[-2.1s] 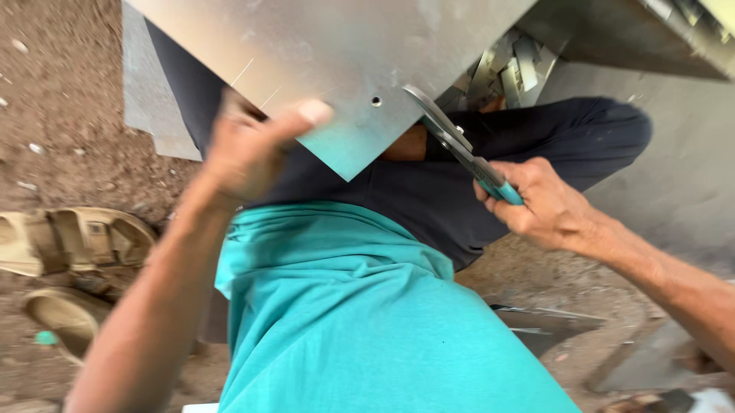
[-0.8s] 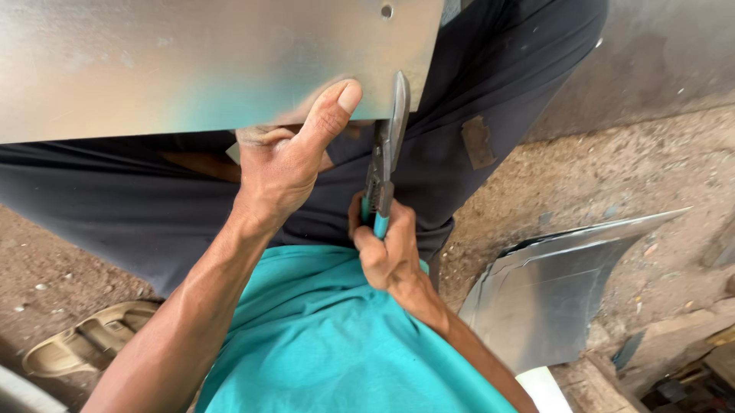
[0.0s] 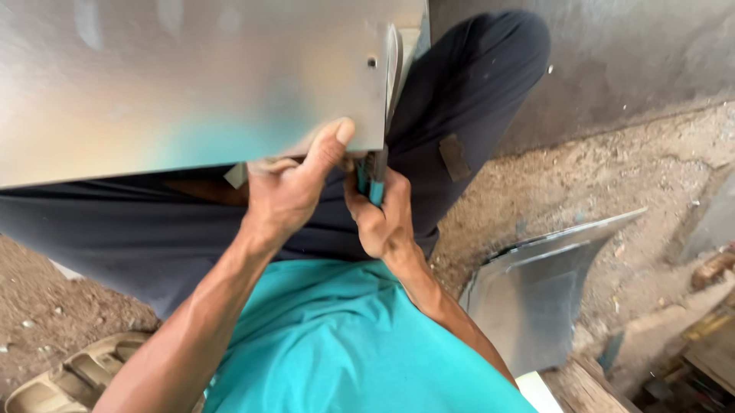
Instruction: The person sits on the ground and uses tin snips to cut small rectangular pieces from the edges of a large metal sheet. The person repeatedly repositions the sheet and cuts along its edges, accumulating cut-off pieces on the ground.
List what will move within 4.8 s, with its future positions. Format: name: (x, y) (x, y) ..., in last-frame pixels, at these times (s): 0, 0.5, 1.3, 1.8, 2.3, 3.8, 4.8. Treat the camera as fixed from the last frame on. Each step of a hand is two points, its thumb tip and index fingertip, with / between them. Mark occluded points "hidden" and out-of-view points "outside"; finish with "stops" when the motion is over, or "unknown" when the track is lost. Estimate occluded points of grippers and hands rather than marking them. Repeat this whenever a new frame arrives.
tin snips with teal handles: (381, 132) (452, 185) (439, 185) (426, 162) (390, 161) (371, 138) (378, 159)
large metal sheet with punched holes: (207, 83) (155, 55) (119, 55) (150, 30) (195, 17) (192, 106) (160, 99)
left hand: (347, 127)/(346, 133) (439, 47)/(421, 29) (365, 111)/(358, 67) (305, 102)/(303, 91) (398, 68)/(396, 48) (258, 164)/(222, 130) (224, 171)/(210, 143)
right hand: (357, 197)/(352, 188) (422, 241)/(412, 231) (408, 241)/(397, 230) (405, 219)/(393, 211) (357, 228)/(337, 200) (433, 179)/(401, 154) (420, 211)/(409, 194)

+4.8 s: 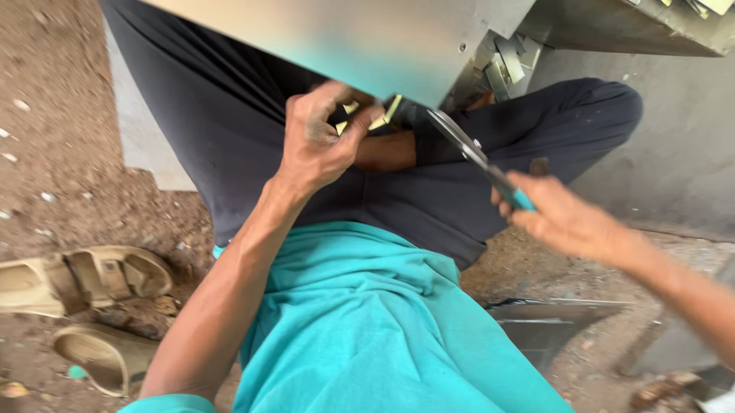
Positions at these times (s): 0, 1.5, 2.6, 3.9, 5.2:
tin snips with teal handles: (485, 164) (481, 166) (495, 155) (511, 200) (483, 185)
large metal sheet with punched holes: (367, 37) (366, 8) outside outside outside
left hand: (380, 117)/(378, 90) (463, 75)/(457, 72) (472, 75)/(459, 67) (541, 54)/(533, 58) outside/(293, 9)
right hand: (511, 218)/(499, 203) (485, 218)/(476, 212) (511, 215)/(494, 201) (478, 246)/(468, 233) (474, 229)/(462, 219)

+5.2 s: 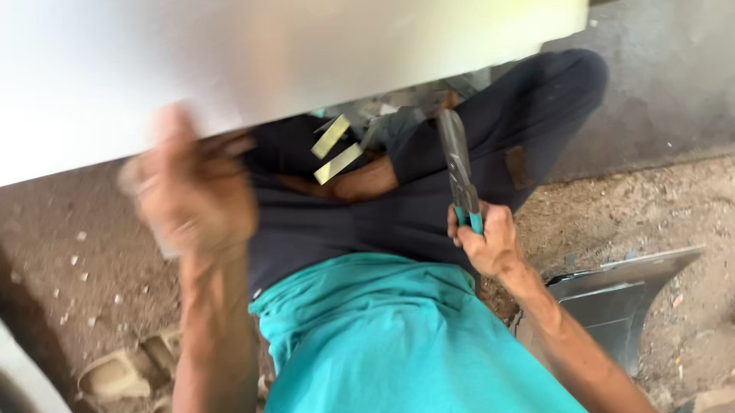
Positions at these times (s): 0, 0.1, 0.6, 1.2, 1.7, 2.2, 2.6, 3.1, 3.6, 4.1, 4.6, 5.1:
tin snips with teal handles: (462, 181) (436, 172) (400, 133) (399, 137) (444, 118) (435, 120) (430, 155) (308, 156) (302, 134) (361, 162) (343, 151) (440, 200)
large metal sheet with punched holes: (253, 63) (230, 70) (221, 84) (214, 70) (201, 91) (182, 94) (186, 98) (76, 190) (112, 196) (164, 159) (154, 171) (133, 151)
left hand: (185, 109)/(204, 120) (252, 97)/(251, 86) (300, 103)/(314, 93) (392, 64)/(388, 50) (377, 45)/(386, 46) (328, 166)/(302, 75) outside (170, 154)/(186, 131) (211, 159)/(224, 150) (309, 123)/(308, 105) (315, 130)/(313, 111) (337, 180)/(329, 160)
right hand: (465, 225)/(452, 219) (457, 223)/(443, 212) (451, 183)/(434, 172) (382, 219)/(375, 201) (479, 167)/(485, 160) (455, 178)/(455, 173) (446, 201)/(439, 197) (396, 194)/(370, 178) (393, 147)/(387, 140) (394, 231)/(376, 219) (360, 225)/(358, 218) (481, 238)/(487, 211)

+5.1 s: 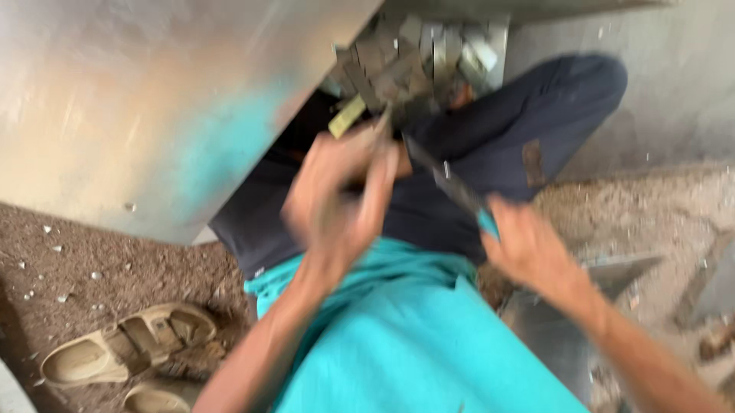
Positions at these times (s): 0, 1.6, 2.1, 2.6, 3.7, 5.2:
tin snips with teal handles: (454, 187) (459, 212) (459, 212) (459, 212) (499, 203) (382, 148)
large metal sheet with punched holes: (155, 103) (320, 48) (328, 54) (331, 50) (426, 45) (309, 37)
left hand: (366, 156)/(359, 135) (420, 110)/(418, 106) (428, 115)/(427, 119) (429, 108)/(424, 135) (536, 106)/(525, 103) (295, 131)/(296, 123)
right hand: (484, 229)/(491, 203) (514, 123)/(513, 133) (566, 53)/(547, 67) (530, 93)/(517, 87) (492, 269)/(474, 235) (430, 203)/(395, 178)

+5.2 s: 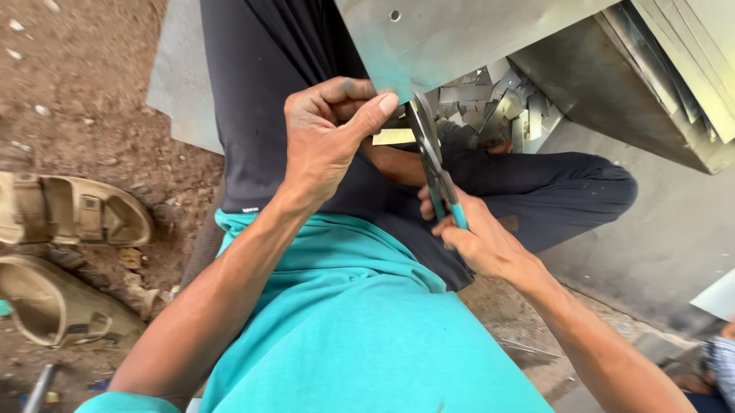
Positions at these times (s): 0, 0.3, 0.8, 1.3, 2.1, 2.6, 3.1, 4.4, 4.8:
tin snips with teal handles: (433, 163) (433, 157) (431, 137) (428, 124) (500, 175) (436, 82) (439, 103) (490, 219) (438, 176)
large metal sheet with punched holes: (454, 32) (456, 33) (463, 18) (454, 12) (474, 14) outside outside (519, 96) (398, 49)
left hand: (387, 105)/(387, 98) (389, 104)/(389, 93) (388, 99)/(392, 97) (393, 112)/(393, 121) (448, 79)/(438, 98) (296, 38)/outside outside/(279, 16) (549, 190)/(544, 183) (414, 121)/(403, 125)
right hand: (448, 234)/(423, 195) (446, 225)/(425, 184) (447, 212)/(433, 190) (441, 186)/(438, 180) (515, 235)/(497, 203) (482, 148)/(449, 121) (490, 168)/(463, 143) (456, 256)/(450, 245) (455, 238)/(443, 224)

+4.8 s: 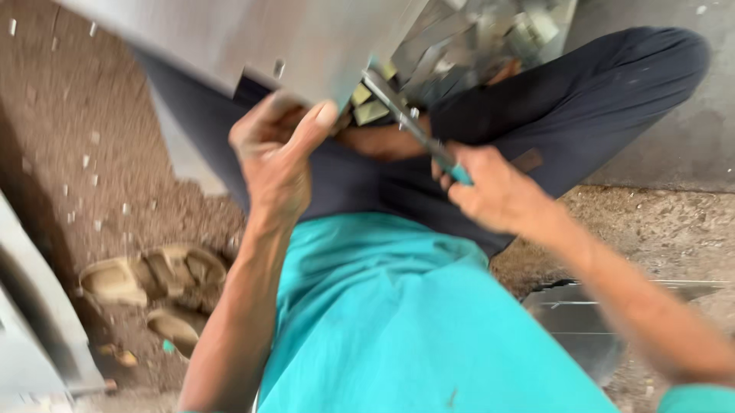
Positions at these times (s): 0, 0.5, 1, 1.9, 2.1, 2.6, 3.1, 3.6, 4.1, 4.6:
tin snips with teal handles: (419, 132) (425, 126) (417, 135) (453, 203) (460, 217) stops
large metal sheet with punched holes: (276, 40) (281, 40) (266, 4) outside outside outside outside outside outside outside
left hand: (331, 98)/(325, 107) (325, 110)/(325, 97) (330, 87)/(322, 73) outside outside unknown
right hand: (460, 189)/(446, 178) (467, 176)/(454, 164) (458, 194)/(452, 186) (413, 149)/(450, 81) (405, 163)/(398, 143) (428, 23)/(398, 12) (647, 193)/(634, 179) outside outside outside/(724, 148)

